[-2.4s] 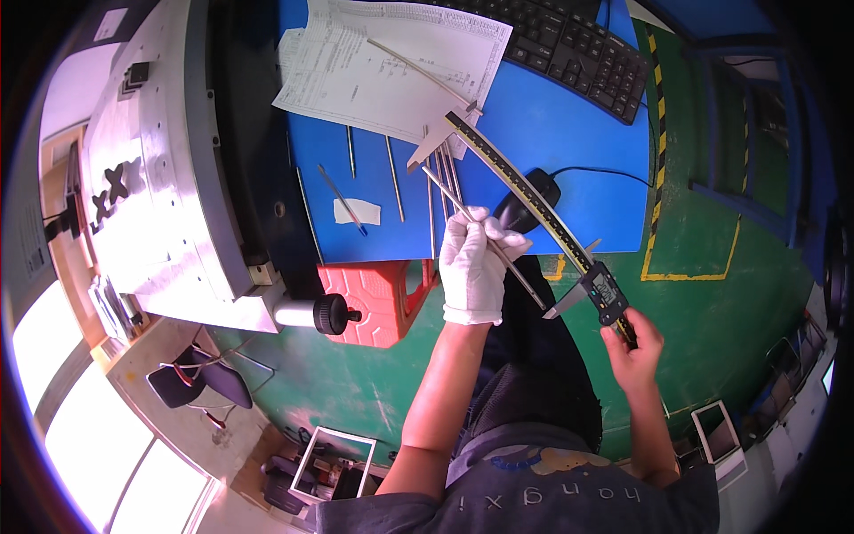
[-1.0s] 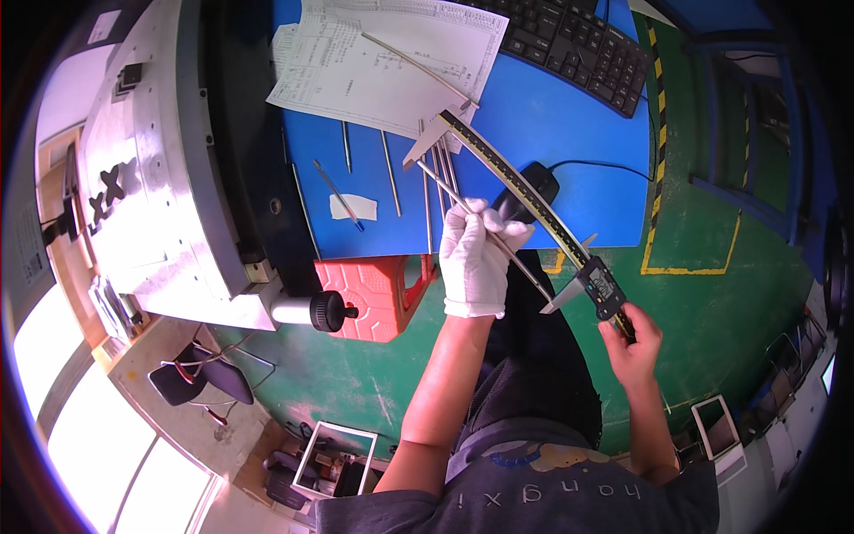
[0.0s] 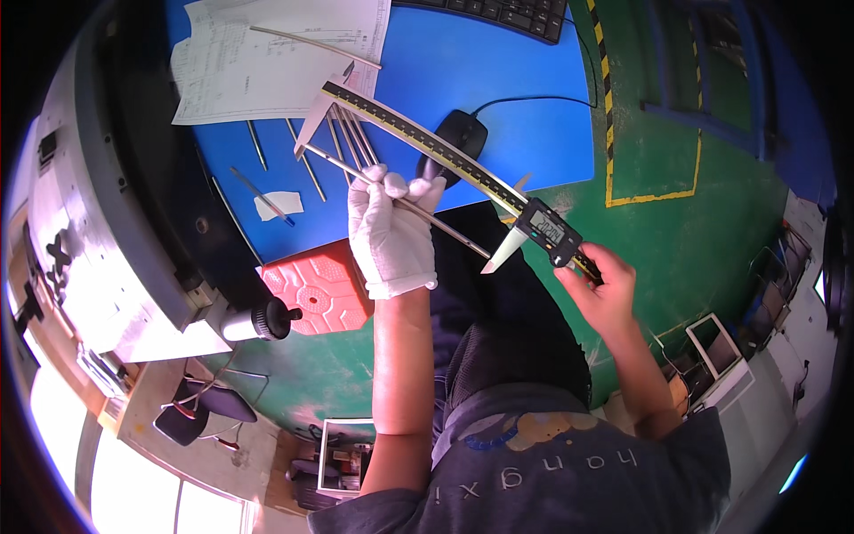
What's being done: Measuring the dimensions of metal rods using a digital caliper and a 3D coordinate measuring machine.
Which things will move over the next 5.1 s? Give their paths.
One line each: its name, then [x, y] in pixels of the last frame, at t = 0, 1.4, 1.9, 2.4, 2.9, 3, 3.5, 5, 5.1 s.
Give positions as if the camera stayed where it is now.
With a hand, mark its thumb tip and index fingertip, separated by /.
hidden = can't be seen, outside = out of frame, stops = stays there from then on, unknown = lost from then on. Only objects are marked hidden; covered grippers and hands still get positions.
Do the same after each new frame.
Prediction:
digital caliper: [467, 168] [546, 120] [531, 112] [528, 128] [487, 145] [481, 152] [484, 154] [476, 167] [476, 168]
thin steel rod: [396, 199] [304, 155] [290, 167] stops
thin steel rod: [307, 163] [307, 163] [283, 137] [263, 165] [394, 192] [398, 191] [405, 187] [412, 191] [417, 190]
left hand: [378, 184]/[380, 173] [334, 157]/[329, 159] [302, 133]/[289, 136] [290, 162]/[298, 160] [392, 179]/[403, 168] [395, 176]/[406, 167] [398, 172]/[409, 164] [387, 176]/[396, 165] [387, 177]/[394, 166]
right hand: [561, 270]/[577, 251] [602, 245]/[617, 227] [603, 245]/[616, 227] [598, 252]/[610, 236] [578, 264]/[591, 243] [572, 268]/[585, 246] [574, 267]/[587, 247] [561, 271]/[580, 255] [560, 272]/[580, 256]

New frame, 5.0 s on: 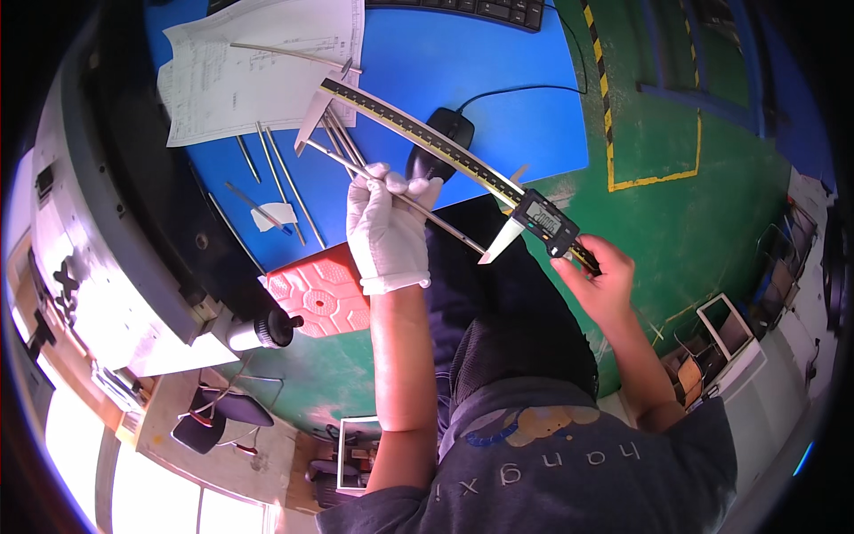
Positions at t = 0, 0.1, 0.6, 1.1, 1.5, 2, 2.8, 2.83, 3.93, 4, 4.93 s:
digital caliper: [464, 162] [464, 163] [449, 181] [516, 117] [529, 121] [537, 131] hidden hidden outside outside outside
thin steel rod: [395, 194] [399, 192] [391, 212] [308, 164] [324, 174] stops
thin steel rod: [296, 53] [296, 53] [296, 53] [296, 53] [296, 53] [292, 68] hidden hidden hidden hidden outside
left hand: [372, 180]/[381, 169] [372, 180]/[379, 169] [342, 178]/[337, 160] [306, 141]/[296, 136] [291, 99]/[286, 114] [270, 46]/[263, 52] unknown
right hand: [558, 260]/[576, 244] [556, 262]/[576, 245] [551, 265]/[572, 246] [590, 247]/[603, 229] [597, 253]/[610, 236] [593, 268]/[607, 254] [723, 417]/[754, 404] [721, 433]/[755, 422] [648, 528]/outside [645, 529]/outside outside

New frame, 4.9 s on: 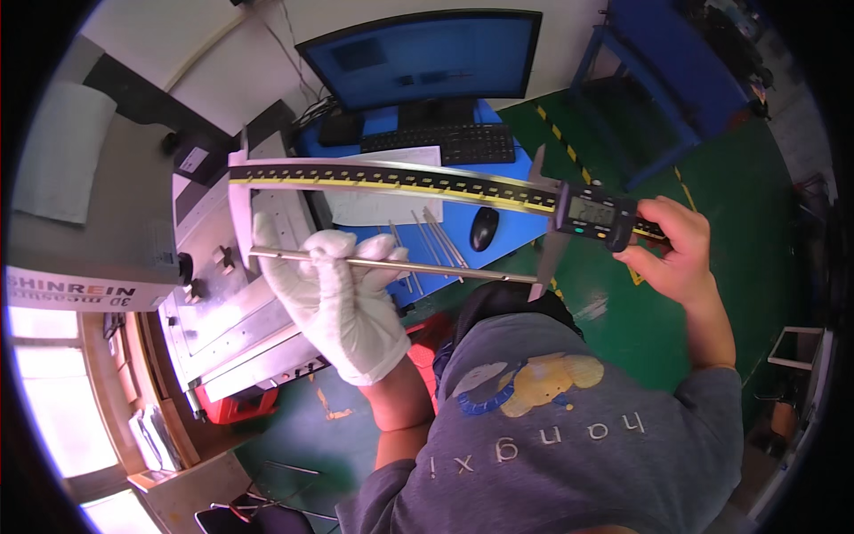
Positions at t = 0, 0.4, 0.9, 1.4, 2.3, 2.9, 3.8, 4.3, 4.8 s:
digital caliper: [467, 188] [474, 181] [470, 199] [478, 164] [529, 280] [569, 251] [684, 289] [715, 339] [741, 306]
thin steel rod: [394, 266] [400, 252] [402, 260] [398, 259] [446, 294] [508, 264] [548, 226] [686, 273] [739, 240]
left hand: [318, 261]/[266, 222] [302, 265]/[323, 210] [310, 257]/[325, 225] [331, 251]/[342, 229] [408, 281]/[422, 279] [471, 236]/[486, 230] [551, 187]/[559, 206] [704, 266]/[699, 270] [749, 244]/[744, 250]
right hand: [617, 250]/[635, 212] [616, 245]/[632, 209] [603, 250]/[627, 212] [622, 237]/[632, 196] [611, 274]/[603, 229] [565, 269]/[595, 241] [657, 277]/[677, 283] [712, 313]/[712, 323] [739, 309]/[739, 316]

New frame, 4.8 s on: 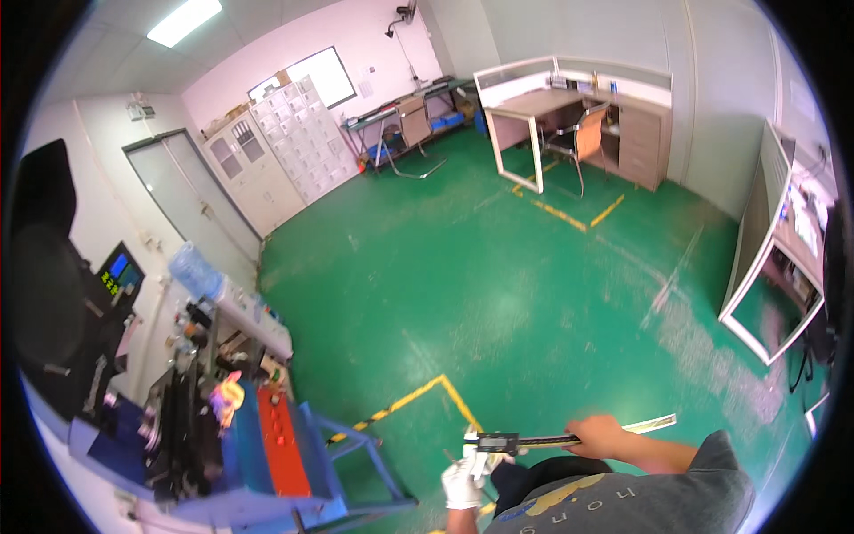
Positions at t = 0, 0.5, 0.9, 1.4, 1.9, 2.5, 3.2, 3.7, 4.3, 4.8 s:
digital caliper: [560, 439] [506, 301] [444, 224] [421, 191] [376, 169] [377, 148] [380, 113] [379, 112] [376, 119] [373, 123]
thin steel rod: [466, 474] [400, 339] [368, 275] [348, 231] [346, 189] [350, 158] [334, 161] hidden hidden hidden
left hand: [469, 453]/[478, 457] [393, 313]/[408, 332] [393, 332]/[397, 344] [353, 219]/[353, 227] [343, 182]/[345, 184] [354, 154]/[354, 158] [328, 160]/[330, 161] [336, 157]/[339, 157] [335, 145]/[337, 149] [349, 142]/[348, 150]
right hand: [568, 450]/[575, 437] [545, 318]/[558, 322] [471, 231]/[481, 234] [441, 182]/[448, 181] [391, 157]/[395, 155] [369, 148]/[371, 148] [372, 117]/[375, 115] [370, 118]/[371, 117] [369, 124]/[369, 124] [371, 124]/[370, 124]

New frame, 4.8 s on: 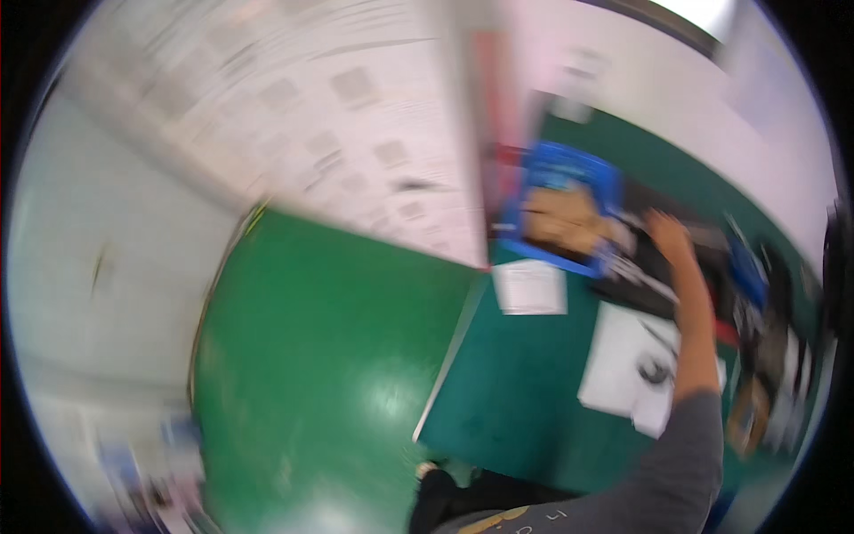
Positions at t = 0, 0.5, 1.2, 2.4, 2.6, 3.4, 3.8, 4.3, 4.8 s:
left hand: [298, 520]/[298, 502] outside outside unknown
right hand: [652, 227]/[649, 214] [447, 344]/[443, 339] outside outside outside outside outside outside outside

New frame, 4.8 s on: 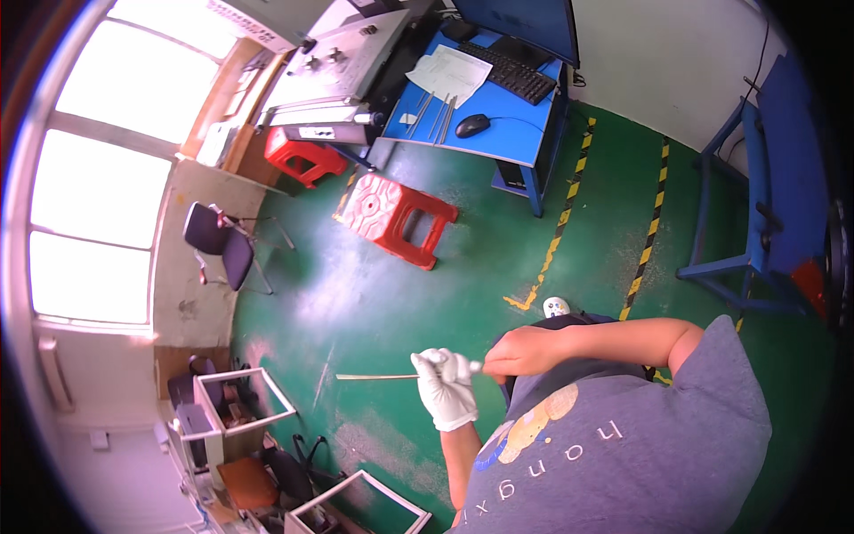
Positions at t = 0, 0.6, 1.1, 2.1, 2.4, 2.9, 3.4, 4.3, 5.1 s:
thin steel rod: [416, 376] [423, 170] [455, 134] stops
left hand: [413, 355]/[442, 355] [419, 181]/[424, 185] [449, 154]/[452, 156] [437, 169]/[447, 173] stops
right hand: [489, 362]/[502, 371] [435, 173]/[437, 179] [449, 130]/[454, 136] [460, 122]/[468, 129] [470, 108]/[464, 101] [474, 109]/[470, 104] [470, 111]/[469, 107] [466, 104]/[467, 104] [462, 106]/[463, 104]

